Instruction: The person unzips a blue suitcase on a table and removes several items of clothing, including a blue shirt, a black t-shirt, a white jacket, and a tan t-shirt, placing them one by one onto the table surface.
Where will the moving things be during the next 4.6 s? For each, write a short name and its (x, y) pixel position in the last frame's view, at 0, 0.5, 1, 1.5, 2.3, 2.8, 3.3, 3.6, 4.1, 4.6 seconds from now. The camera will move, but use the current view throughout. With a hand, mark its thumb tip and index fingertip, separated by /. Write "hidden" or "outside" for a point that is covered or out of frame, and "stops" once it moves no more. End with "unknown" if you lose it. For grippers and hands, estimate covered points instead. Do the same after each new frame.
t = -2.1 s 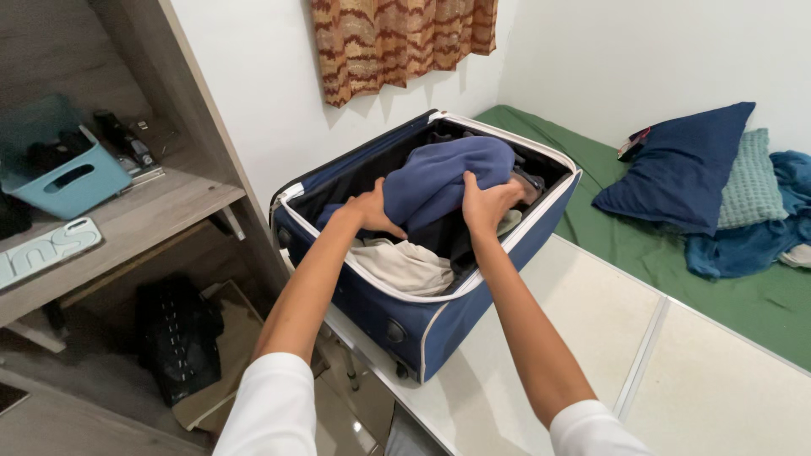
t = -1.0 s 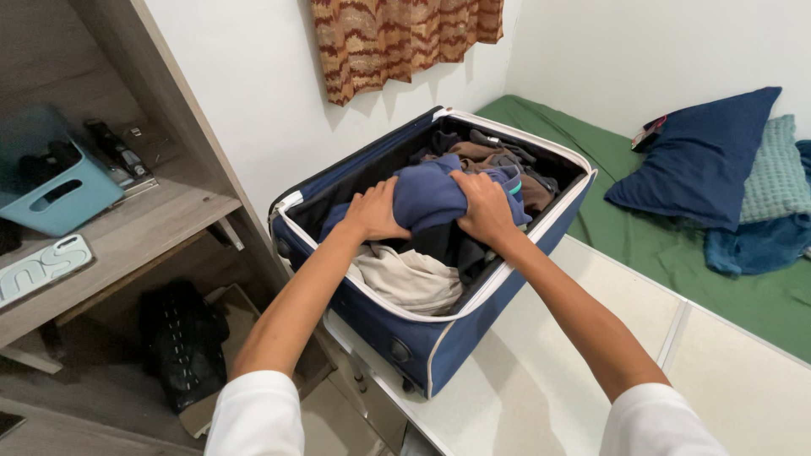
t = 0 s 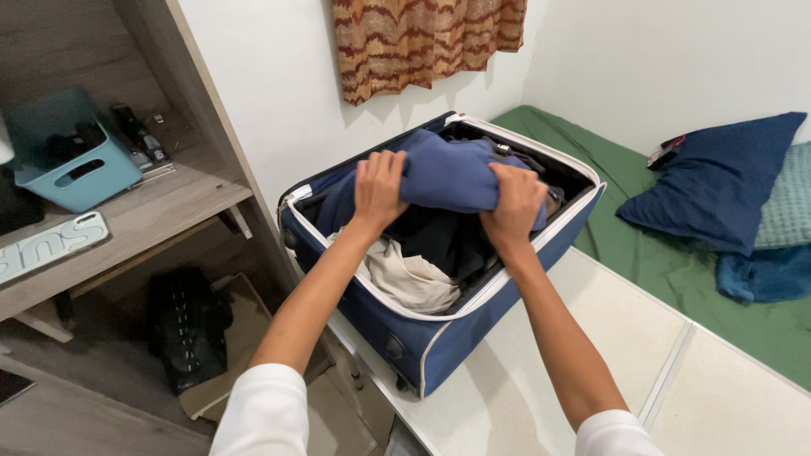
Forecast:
blue long-sleeved shirt: (447, 174) (435, 206) (447, 192) (505, 213) (507, 235) (551, 236) (644, 322) (706, 396) outside outside
left hand: (406, 189)/(403, 154) (402, 227)/(372, 181) (392, 194)/(399, 170) (469, 219)/(485, 173) (459, 240)/(461, 212) (492, 228)/(504, 194) (565, 287)/(600, 252) (629, 356)/(658, 314) outside/(719, 439) outside
right hand: (487, 196)/(492, 166) (481, 251)/(491, 201) (494, 233)/(497, 196) (582, 284)/(591, 224) (578, 304)/(582, 256) (633, 331)/(639, 279) outside/(756, 388) outside outside outside

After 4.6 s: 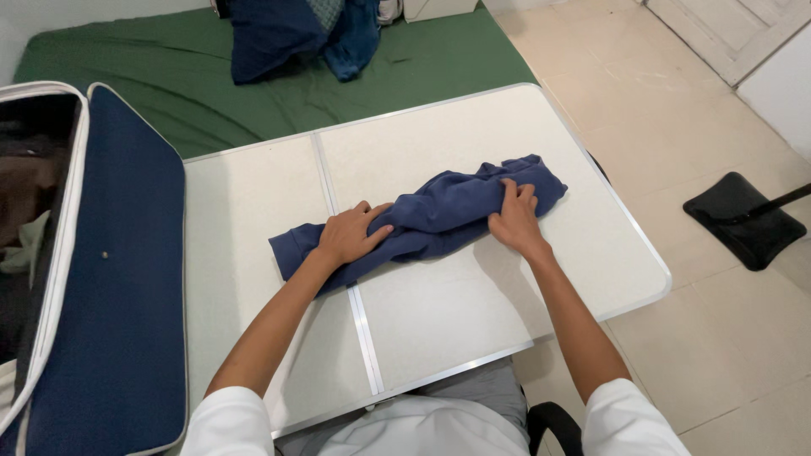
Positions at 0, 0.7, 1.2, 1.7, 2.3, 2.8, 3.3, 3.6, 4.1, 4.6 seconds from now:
blue long-sleeved shirt: (424, 215) (460, 195) (486, 205) (490, 200) (534, 182) (550, 175) (549, 169) (550, 170) (565, 186) (565, 186)
left hand: (391, 229)/(389, 205) (456, 218)/(444, 193) (481, 236)/(470, 202) (471, 184)/(490, 159) (512, 179)/(518, 150) (528, 166)/(531, 141) (544, 152)/(537, 110) (543, 149)/(535, 107) (539, 140)/(531, 104) (512, 168)/(505, 146)
right hand: (498, 218)/(507, 180) (466, 187)/(503, 165) (494, 194)/(517, 166) (468, 254)/(488, 203) (543, 244)/(541, 194) (560, 236)/(555, 188) (561, 233)/(560, 184) (556, 222)/(573, 185) (569, 210)/(584, 184) (563, 219)/(565, 200)

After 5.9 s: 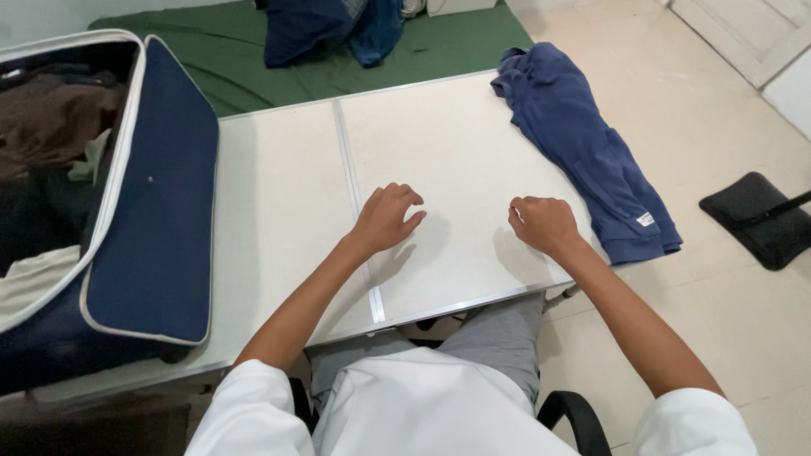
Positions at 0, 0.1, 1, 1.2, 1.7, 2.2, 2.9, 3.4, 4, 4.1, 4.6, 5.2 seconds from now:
black t-shirt with white lettering: (44, 215) (44, 215) (44, 215) (44, 215) (44, 215) (44, 215) (35, 226) outside outside outside outside outside
left hand: (422, 215)/(418, 207) (408, 218)/(403, 211) (273, 266)/(268, 261) (251, 279)/(244, 273) (92, 293)/(82, 294) outside (55, 248)/(27, 252) outside outside outside outside outside
right hand: (512, 211)/(518, 212) (504, 212)/(509, 212) (386, 211)/(390, 210) (358, 216)/(362, 213) (231, 228)/(233, 225) (77, 201)/(70, 192) (38, 218)/outside outside outside outside (40, 226)/outside outside

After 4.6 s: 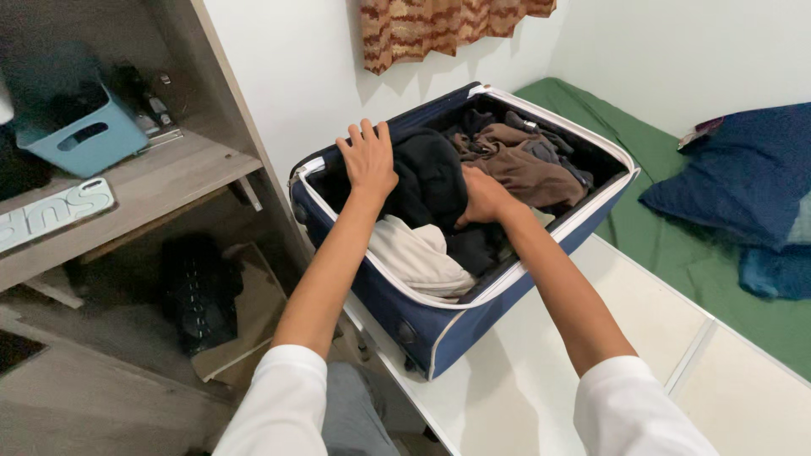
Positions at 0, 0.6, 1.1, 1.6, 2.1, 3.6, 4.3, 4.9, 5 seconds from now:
black t-shirt with white lettering: (433, 187) (450, 199) (429, 187) (450, 200) (446, 208) (512, 234) (497, 232) (508, 225) (518, 223)
left hand: (382, 168)/(380, 128) (406, 186)/(418, 138) (381, 163)/(377, 125) (392, 182)/(401, 142) (392, 189)/(407, 156) (449, 215)/(458, 201) (440, 247)/(455, 199) (452, 217)/(462, 189) (458, 209)/(465, 171)
right hand: (456, 225)/(443, 170) (462, 164)/(459, 160) (459, 206)/(445, 190) (494, 172)/(511, 133) (453, 221)/(452, 166) (559, 248)/(557, 193) (520, 285)/(566, 204) (556, 257)/(565, 215) (572, 262)/(571, 211)

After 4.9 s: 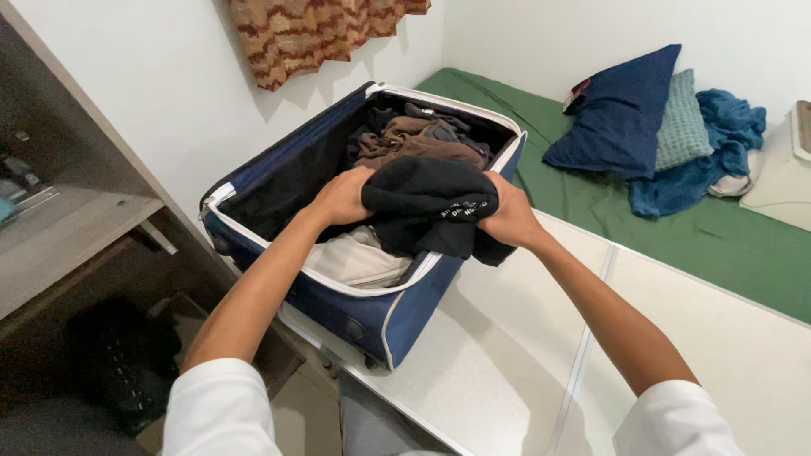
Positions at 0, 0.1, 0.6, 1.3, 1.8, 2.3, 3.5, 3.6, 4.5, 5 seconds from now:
black t-shirt with white lettering: (428, 203) (436, 198) (508, 213) (538, 248) (590, 298) (632, 348) (686, 446) (686, 444) outside outside
left hand: (377, 208)/(380, 179) (380, 199)/(377, 161) (419, 237)/(432, 173) (438, 200)/(451, 187) (480, 233)/(492, 202) (549, 274)/(536, 243) (642, 404)/(662, 346) outside/(765, 387) outside/(808, 373) outside
right hand: (476, 220)/(475, 181) (490, 221)/(478, 176) (582, 235)/(560, 193) (627, 292)/(597, 234) (674, 349)/(645, 286) (729, 414)/(699, 369) outside outside outside outside

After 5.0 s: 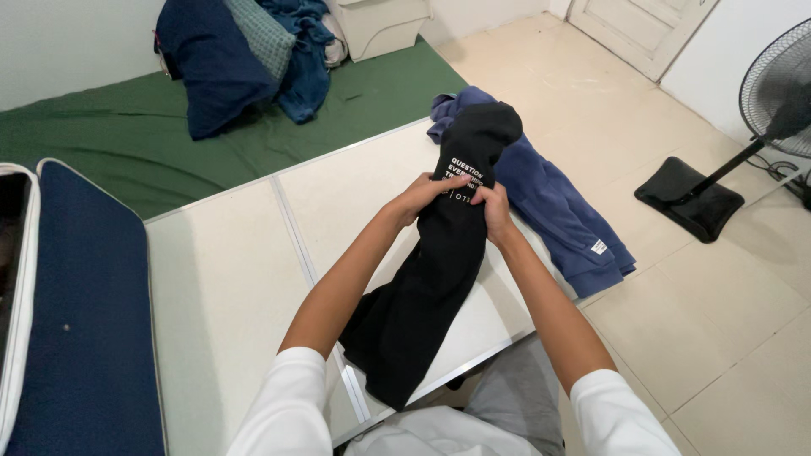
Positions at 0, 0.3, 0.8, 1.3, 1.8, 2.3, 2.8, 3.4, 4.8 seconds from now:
black t-shirt with white lettering: (446, 243) (443, 240) (459, 189) (501, 165) (527, 157) (512, 151) stops
left hand: (465, 178)/(440, 181) (450, 153)/(450, 163) (416, 113)/(418, 129) (447, 99)/(425, 118) (478, 100)/(453, 104) (475, 107)/(450, 78) (496, 117)/(485, 112) (520, 130)/(512, 120) (487, 201)/(484, 162)
right hand: (477, 198)/(469, 187) (466, 183)/(476, 172) (447, 223)/(461, 199) (535, 208)/(531, 175) (554, 176)/(559, 164) (539, 179)/(549, 167) (536, 182)/(552, 169) (538, 178)/(550, 170) (528, 229)/(563, 184)

